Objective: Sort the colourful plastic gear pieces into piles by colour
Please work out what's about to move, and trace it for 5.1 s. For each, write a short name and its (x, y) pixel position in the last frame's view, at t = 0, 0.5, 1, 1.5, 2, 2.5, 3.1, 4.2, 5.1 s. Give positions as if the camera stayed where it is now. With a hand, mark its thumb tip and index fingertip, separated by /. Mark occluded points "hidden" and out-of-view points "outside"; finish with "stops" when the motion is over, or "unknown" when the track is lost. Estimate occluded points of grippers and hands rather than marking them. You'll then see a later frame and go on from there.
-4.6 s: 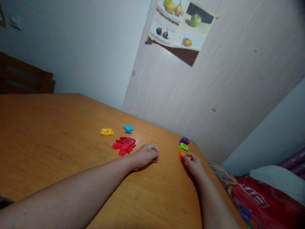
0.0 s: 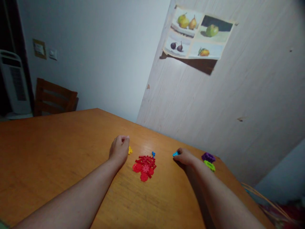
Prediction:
light blue gear piece: (176, 154) (189, 159) (188, 160) (189, 159) (189, 160) (192, 162) hidden (190, 160) (191, 161)
small blue connector piece: (153, 154) (153, 154) (153, 154) (153, 154) (153, 154) (153, 154) (196, 163) stops
right hand: (176, 159)/(176, 155) (191, 164)/(191, 162) (190, 166)/(189, 164) (197, 167)/(189, 161) (194, 164)/(187, 155) (156, 154)/(157, 156) (178, 155)/(177, 152) (194, 167)/(191, 162) (156, 156)/(156, 156)

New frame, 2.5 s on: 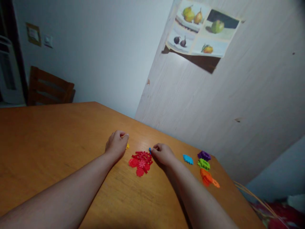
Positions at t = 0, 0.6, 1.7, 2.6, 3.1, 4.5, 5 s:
small blue connector piece: (150, 150) (192, 160) stops
right hand: (153, 151)/(154, 152) (174, 153)/(174, 149) (190, 165)/(187, 159) (153, 152)/(153, 152) (192, 153)/(193, 156) unknown

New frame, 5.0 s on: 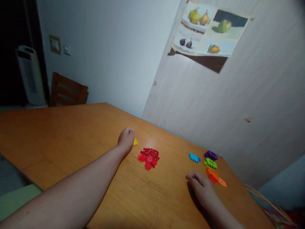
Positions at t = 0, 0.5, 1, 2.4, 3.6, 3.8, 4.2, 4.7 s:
yellow gear piece: (135, 143) (135, 143) (135, 144) (185, 165) (185, 164) (186, 164) (186, 165) (189, 166)
yellow gear piece: (135, 141) (135, 141) (135, 142) (180, 175) (171, 166) hidden hidden hidden
left hand: (133, 131)/(134, 133) (130, 128)/(131, 129) (131, 147)/(133, 141) (184, 160)/(177, 165) (187, 159)/(183, 160) (186, 170)/(182, 165) (183, 169)/(181, 164) (185, 169)/(184, 163)
right hand: (191, 179)/(189, 182) (194, 183)/(192, 184) (192, 184)/(189, 182) (192, 176)/(189, 176) (202, 171)/(198, 169) (206, 169)/(201, 167) (204, 170)/(200, 170) (207, 168)/(202, 166)

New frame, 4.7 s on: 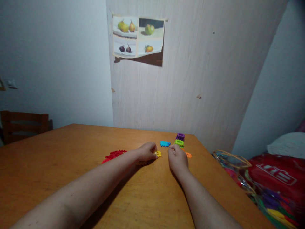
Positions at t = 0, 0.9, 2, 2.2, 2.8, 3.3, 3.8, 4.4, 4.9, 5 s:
yellow gear piece: (159, 154) (166, 151) stops
yellow gear piece: hidden hidden (149, 154) (148, 152) (155, 151) (165, 150) stops
left hand: (156, 158)/(155, 153) (163, 155)/(163, 154) (147, 155)/(148, 157) (147, 151)/(148, 151) (153, 157)/(154, 151) (163, 155)/(164, 151) (161, 156)/(164, 151) (161, 146)/(160, 146) (164, 157)/(163, 150) (163, 156)/(162, 149)
right hand: (171, 150)/(168, 150) (174, 147)/(172, 147) (176, 147)/(174, 148) (175, 147)/(174, 148) (176, 147)/(174, 147) (176, 147)/(174, 147) (175, 147)/(173, 148) (177, 146)/(175, 147) stops

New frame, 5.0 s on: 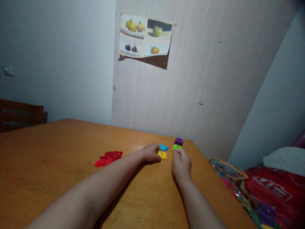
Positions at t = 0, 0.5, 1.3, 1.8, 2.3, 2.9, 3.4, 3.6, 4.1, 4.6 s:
left hand: (160, 161)/(159, 153) (160, 161)/(159, 156) (159, 160)/(158, 155) (161, 161)/(158, 154) (160, 160)/(157, 156) (156, 154)/(154, 150) (117, 135)/(117, 140) (101, 135)/(102, 142) (107, 141)/(107, 149) (109, 141)/(111, 151)
right hand: (175, 152)/(173, 152) (174, 152)/(173, 152) (174, 152)/(172, 153) (174, 152)/(172, 153) (175, 152)/(172, 153) (173, 151)/(171, 153) (152, 167)/(156, 174) (153, 166)/(157, 173) (153, 168)/(155, 172) (120, 157)/(122, 156)

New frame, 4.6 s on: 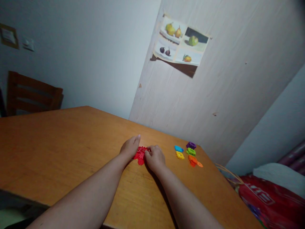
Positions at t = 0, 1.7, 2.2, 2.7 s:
red gear piece: (145, 151) (155, 148) (194, 173) (194, 173)
right hand: (147, 151)/(147, 151) (158, 146)/(158, 147) (196, 169)/(200, 174) (199, 175)/(199, 175)

